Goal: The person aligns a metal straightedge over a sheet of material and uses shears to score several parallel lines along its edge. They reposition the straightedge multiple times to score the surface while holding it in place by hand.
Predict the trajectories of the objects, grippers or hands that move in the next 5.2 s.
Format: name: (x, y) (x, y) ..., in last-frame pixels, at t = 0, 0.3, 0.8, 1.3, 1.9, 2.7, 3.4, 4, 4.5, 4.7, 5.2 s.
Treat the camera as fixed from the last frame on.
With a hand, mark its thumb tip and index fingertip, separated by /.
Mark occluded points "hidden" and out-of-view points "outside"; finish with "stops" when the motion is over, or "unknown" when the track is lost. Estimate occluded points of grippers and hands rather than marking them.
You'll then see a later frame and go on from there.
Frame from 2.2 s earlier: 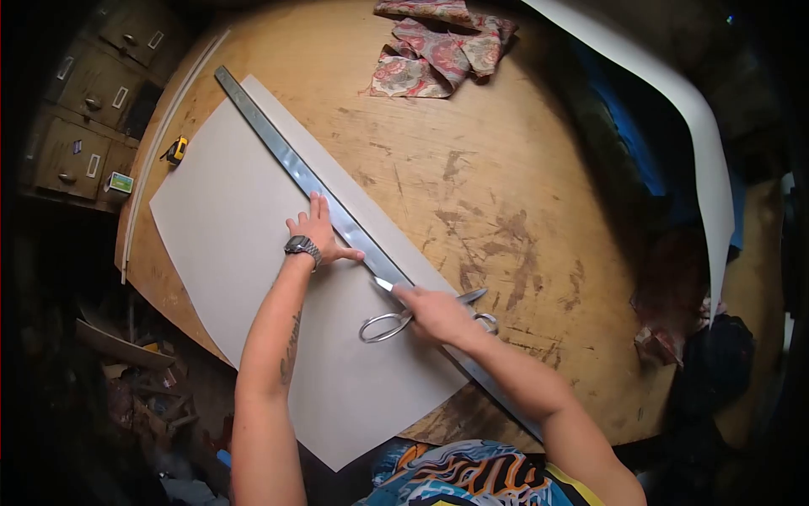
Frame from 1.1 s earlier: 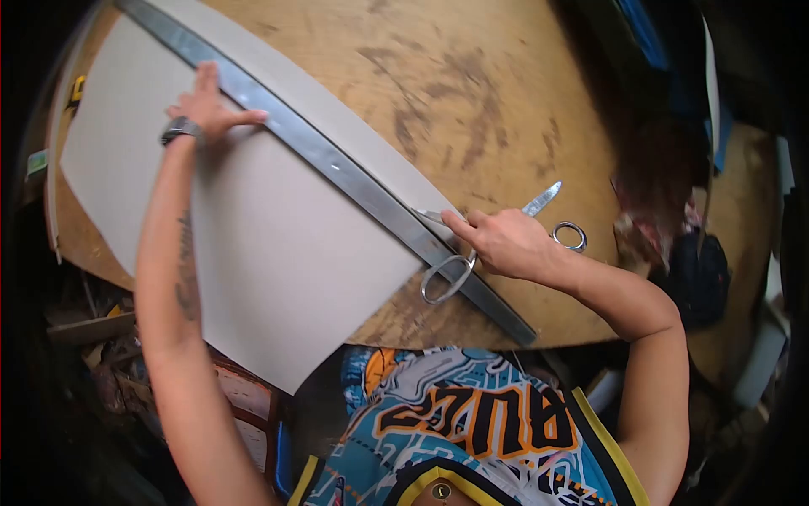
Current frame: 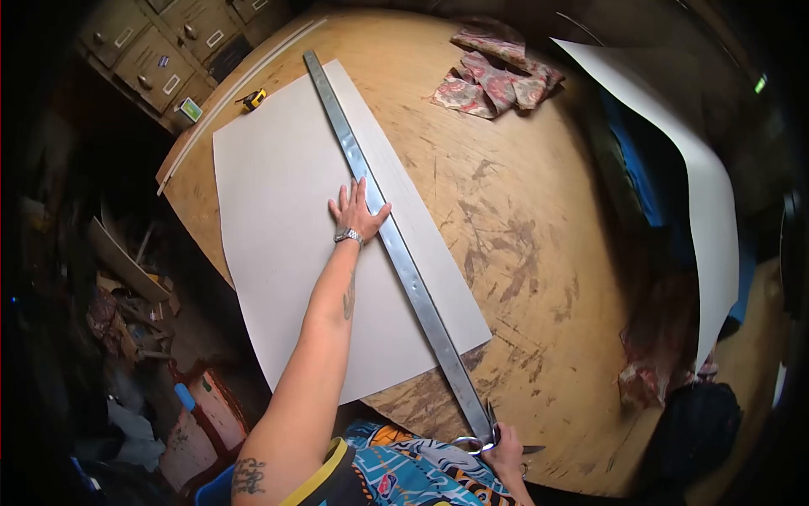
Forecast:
large silver shears: (497, 443) (497, 438) (502, 433) (503, 434) (503, 432) (504, 434) (503, 433) (504, 430) (503, 431) (504, 431) (450, 338)
right hand: (485, 442)/(496, 427) (482, 440)/(497, 425) (491, 435)/(501, 419) (486, 438)/(500, 419) (489, 437)/(501, 420) (488, 438)/(503, 419) (486, 436)/(503, 419) (489, 434)/(502, 418) (487, 435)/(501, 417) (484, 436)/(502, 417) (437, 336)/(443, 322)

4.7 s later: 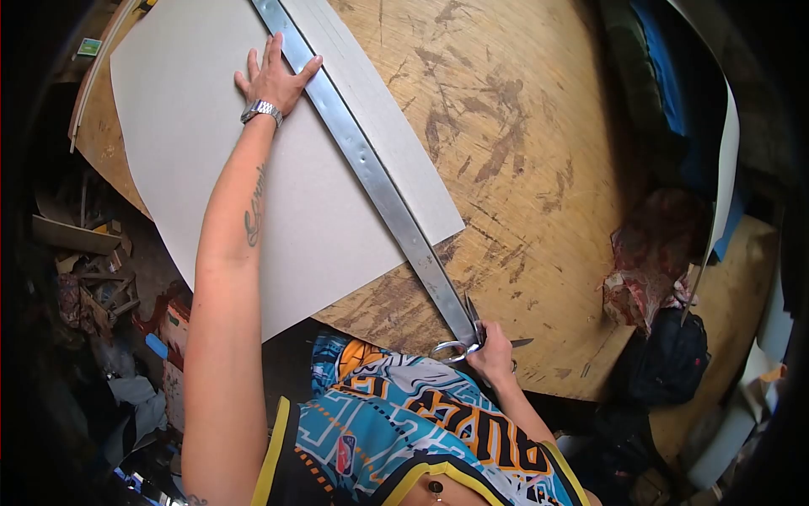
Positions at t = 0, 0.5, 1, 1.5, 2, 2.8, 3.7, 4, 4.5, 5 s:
long metal straightedge: (331, 106) (323, 97) (284, 36) (267, 4) outside outside (275, 10) (272, 13) (313, 76) (321, 90)
large silver shears: (482, 342) (412, 240) (376, 188) (374, 185) outside hidden (328, 122) (348, 160) (378, 86) (350, 42)
right hand: (460, 347)/(479, 325) (393, 237)/(400, 217) (358, 176)/(362, 170) (355, 187)/(360, 170) outside outside (319, 123)/(305, 92) (333, 160)/(320, 128) (362, 89)/(349, 61) (342, 47)/(328, 35)

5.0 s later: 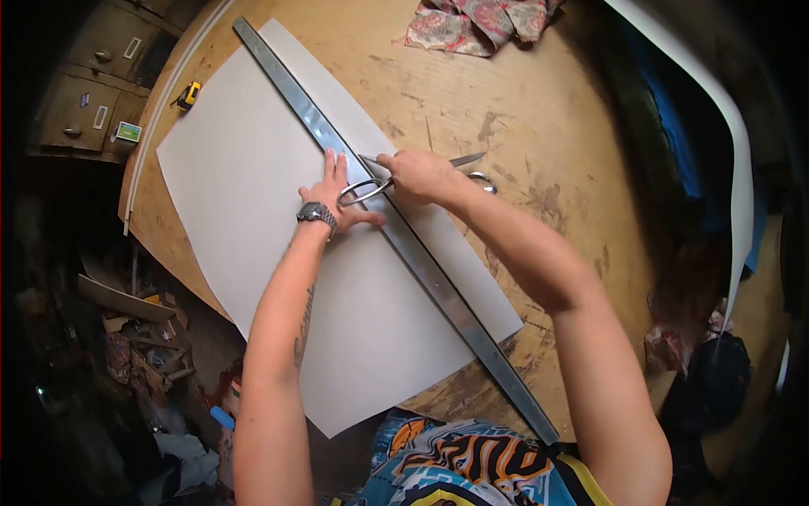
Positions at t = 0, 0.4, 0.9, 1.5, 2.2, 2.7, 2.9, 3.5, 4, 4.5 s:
long metal straightedge: (391, 223) (400, 235) (403, 240) (381, 253) (372, 210) (388, 233) (392, 234) (391, 237) (374, 215) (375, 219)
large silver shears: (410, 176) (528, 341) (548, 407) (528, 427) (528, 398) stops
left hand: (383, 225)/(334, 157) (380, 224)/(338, 154) (375, 222)/(333, 156) (371, 213)/(324, 184) (362, 171)/(316, 146) (359, 168)/(318, 144) (359, 167)/(316, 141) (359, 167)/(315, 142) (361, 169)/(306, 147) (356, 170)/(307, 148)
right hand: (404, 183)/(388, 168) (522, 344)/(502, 319) (523, 409)/(538, 385) (508, 426)/(529, 412) (519, 402)/(526, 385) (511, 403)/(524, 386) (508, 402)/(523, 384) (504, 404)/(522, 387) stops

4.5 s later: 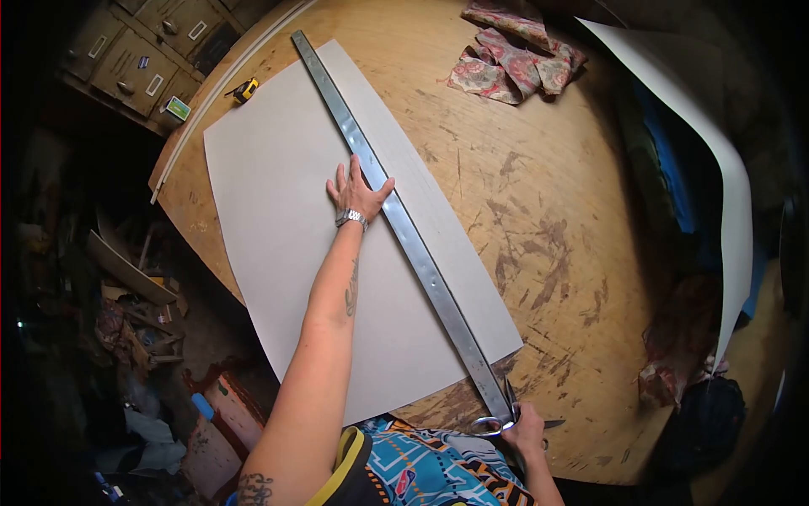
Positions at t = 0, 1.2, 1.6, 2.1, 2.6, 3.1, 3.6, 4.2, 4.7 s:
long metal straightedge: (403, 228) (414, 247) (414, 247) (415, 246) (396, 213) (366, 161) (353, 137) stops
large silver shears: (514, 419) (515, 416) (516, 417) (518, 416) (450, 336) (443, 317) (427, 250) (324, 41) (321, 49)
left hand: (393, 184)/(353, 158) (393, 181)/(357, 154) (393, 181)/(356, 154) (394, 181)/(357, 153) (384, 191)/(361, 158) (359, 156)/(341, 112) (348, 145)/(328, 101) stops
right hand: (492, 422)/(516, 408) (494, 422)/(514, 407) (495, 421)/(515, 407) (495, 421)/(518, 407) (437, 330)/(440, 322) (424, 320)/(432, 303) (422, 259)/(417, 234) (326, 43)/(335, 44) (329, 54)/(336, 53)

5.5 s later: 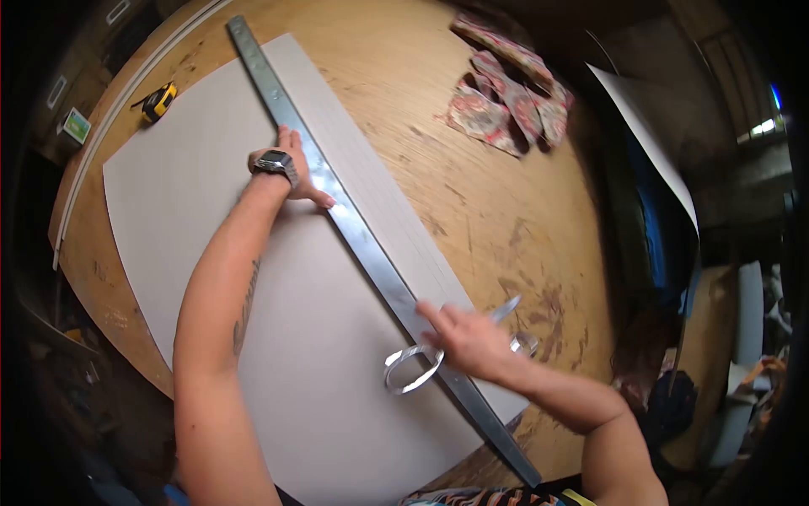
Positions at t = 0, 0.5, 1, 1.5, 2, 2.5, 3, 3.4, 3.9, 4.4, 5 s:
long metal straightedge: (346, 219) (406, 307) (411, 320) (404, 319) (401, 332) (406, 320) (397, 310) (421, 323) (394, 321) (401, 327) (412, 325)
large silver shears: (458, 342) (452, 385) (448, 279) (443, 273) (564, 430) (533, 383) (524, 448) (523, 458) (545, 444) (528, 350) (446, 278)
left hand: (326, 209)/(287, 129) (392, 290)/(358, 228) (404, 311)/(361, 230) (395, 300)/(355, 225) (386, 293)/(358, 225) (402, 308)/(361, 229) unknown
right hand: (426, 337)/(419, 306) (440, 386)/(428, 366) (441, 282)/(433, 268) (441, 275)/(433, 263) (556, 425)/(563, 404) (518, 391)/(523, 364) (514, 455)/(519, 426) (513, 466)/(523, 438) (536, 444)/(545, 421) (526, 352)/(513, 331) (442, 286)/(423, 271)

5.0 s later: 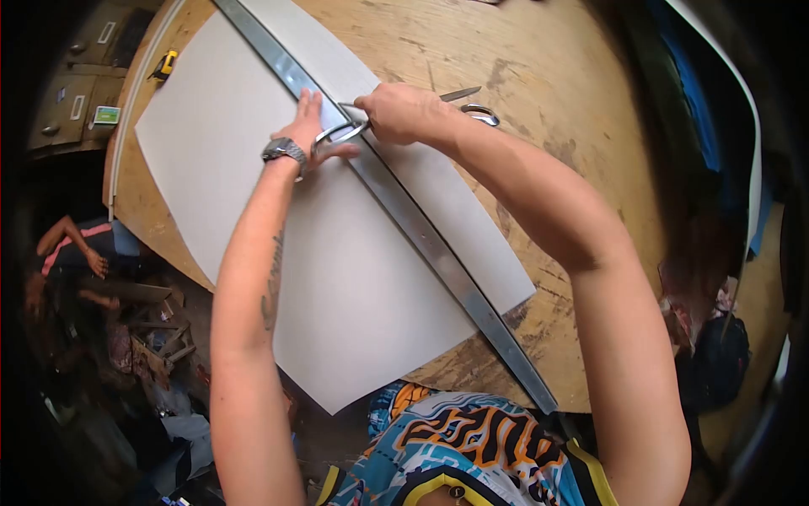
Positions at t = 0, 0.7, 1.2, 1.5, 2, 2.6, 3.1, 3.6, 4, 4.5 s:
long metal straightedge: (375, 176) (377, 184) (378, 217) (357, 188) (357, 160) (360, 173) (373, 188) (364, 178) (362, 175) (362, 163)
large silver shears: (392, 118) (559, 361) (531, 399) (530, 393) (530, 377) stops
left hand: (353, 155)/(309, 94) (347, 143)/(313, 88) (349, 174)/(303, 130) (342, 135)/(289, 107) unknown
right hand: (383, 124)/(368, 115) (546, 363)/(536, 336) (512, 403)/(535, 380) (508, 392)/(532, 372) (505, 382)/(532, 355) stops

